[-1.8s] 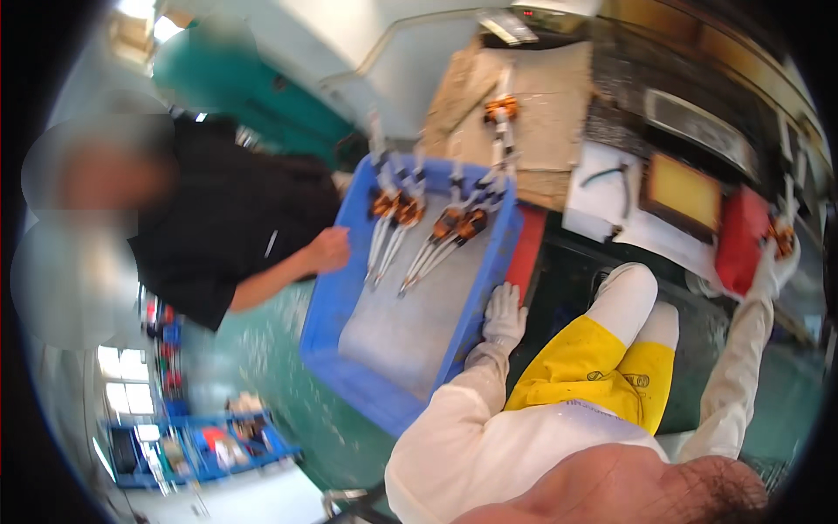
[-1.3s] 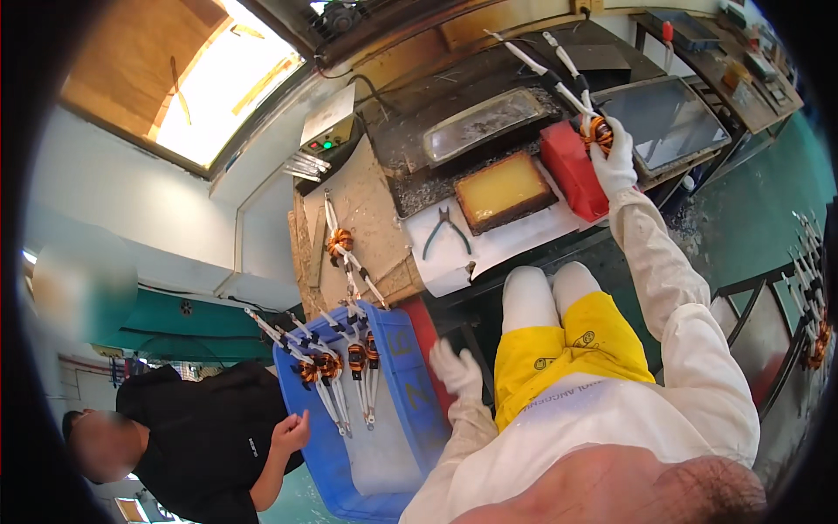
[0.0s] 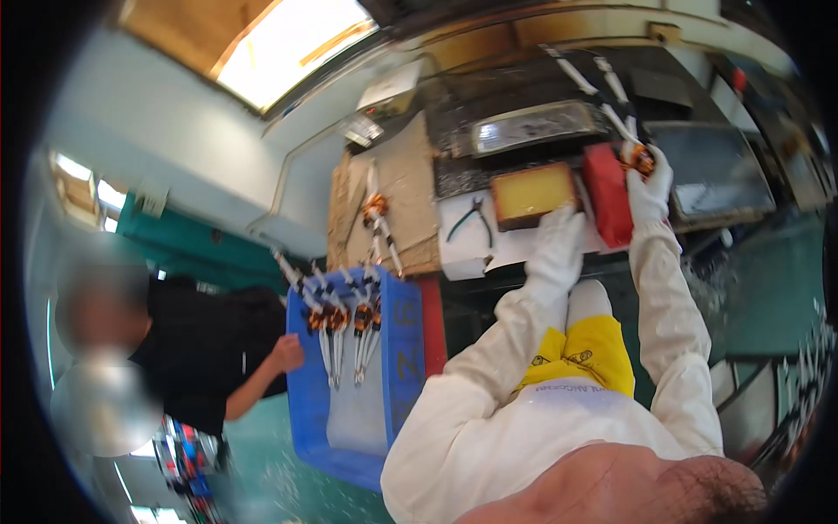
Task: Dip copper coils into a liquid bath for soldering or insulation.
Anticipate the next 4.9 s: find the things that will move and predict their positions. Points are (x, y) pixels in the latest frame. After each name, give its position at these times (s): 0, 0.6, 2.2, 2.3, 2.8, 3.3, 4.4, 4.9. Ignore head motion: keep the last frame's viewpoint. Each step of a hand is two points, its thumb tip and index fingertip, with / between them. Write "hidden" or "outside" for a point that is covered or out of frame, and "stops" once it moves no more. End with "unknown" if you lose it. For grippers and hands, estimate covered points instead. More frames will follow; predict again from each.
copper coil with white leads: (639, 159) (716, 239) (762, 370) (765, 405) hidden hidden hidden hidden
left hand: (574, 247)/(580, 214) (526, 281)/(524, 255) (520, 289)/(523, 272) (523, 288)/(525, 270) (539, 293)/(543, 276) (547, 295)/(551, 279) (403, 204)/(379, 205) (394, 220)/(389, 227)
right hand: (637, 169)/(650, 148) (725, 240)/(719, 231) (758, 377)/(772, 366) (762, 403)/(776, 397) (757, 332)/(771, 314) (769, 352)/(783, 334) unknown

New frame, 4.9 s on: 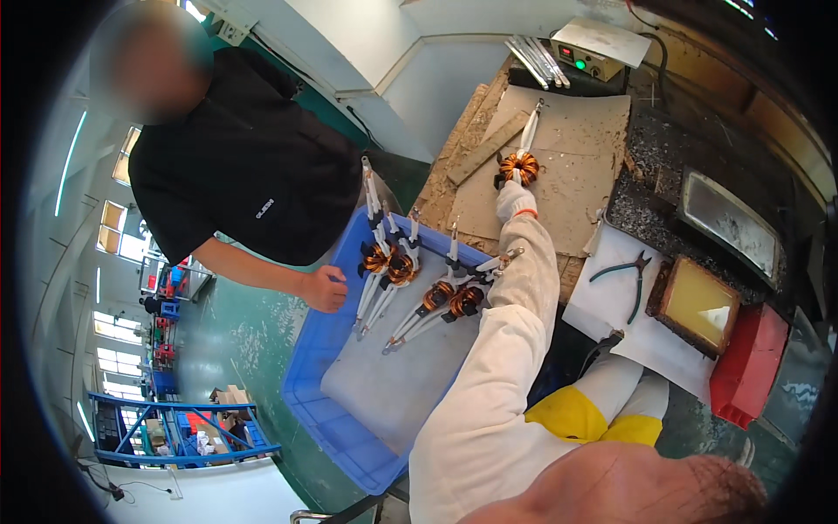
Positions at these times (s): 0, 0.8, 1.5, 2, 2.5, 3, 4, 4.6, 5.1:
copper coil with white leads: (519, 169) (624, 273) (666, 454) (671, 471) (650, 450) (650, 457) stops
left hand: (523, 190)/(512, 192) (610, 307)/(612, 292) (591, 428)/(591, 422) (617, 375)/(618, 370) (563, 371)/(565, 361) (578, 357)/(576, 364) (600, 384)/(594, 375) (556, 358)/(558, 342) (568, 395)/(563, 386)
right hand: (729, 459)/(748, 440) (726, 421)/(730, 407) (661, 457)/(683, 436) (663, 473)/(687, 453) (644, 456)/(663, 430) (642, 458)/(658, 435) stops

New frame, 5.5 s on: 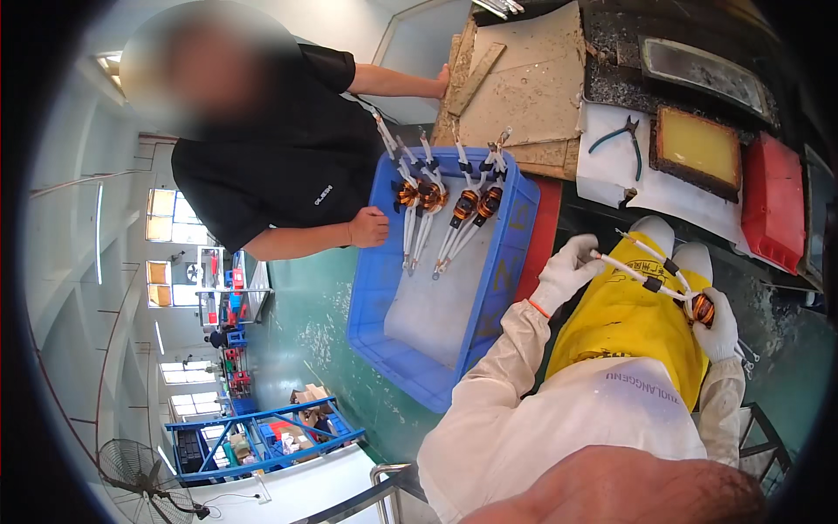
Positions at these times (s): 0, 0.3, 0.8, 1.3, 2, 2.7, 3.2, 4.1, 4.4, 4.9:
left hand: (599, 267)/(593, 248) (636, 266)/(647, 268) (648, 270)/(664, 276) (611, 252)/(611, 243) (636, 265)/(644, 258) (658, 271)/(672, 262) (649, 272)/(657, 261) (606, 261)/(599, 255) (624, 278)/(619, 260) (652, 299)/(654, 266)

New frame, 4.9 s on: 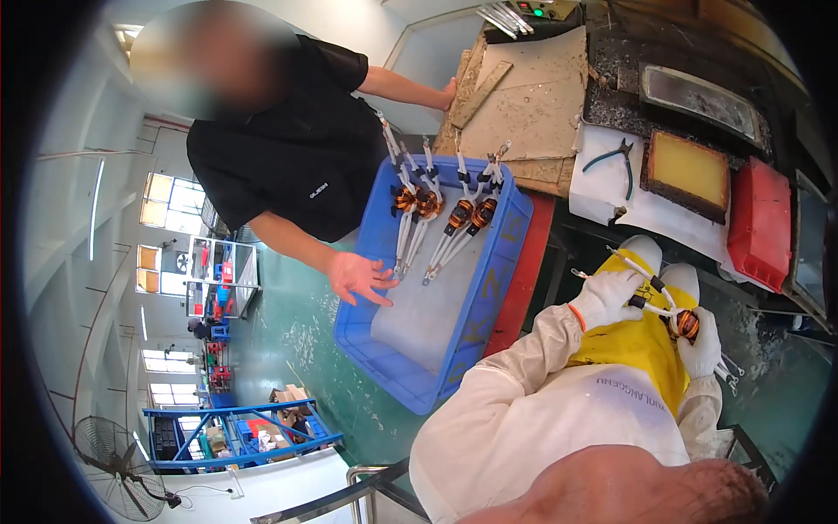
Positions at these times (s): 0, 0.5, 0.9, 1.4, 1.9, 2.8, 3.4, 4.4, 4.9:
copper coil with white leads: (685, 324) (683, 324) (684, 323) (687, 324) (691, 326) (773, 209) stops
left hand: (636, 312)/(639, 280) (639, 316)/(641, 292) (639, 315)/(640, 292) (600, 288)/(594, 279) (593, 283)/(591, 275) (708, 263)/(717, 236) (748, 199)/(752, 181) stops
right hand: (688, 338)/(697, 311) (687, 339)/(695, 312) (688, 338)/(696, 311) (689, 338)/(698, 311) (690, 337)/(700, 312) (780, 226)/(780, 192) stops

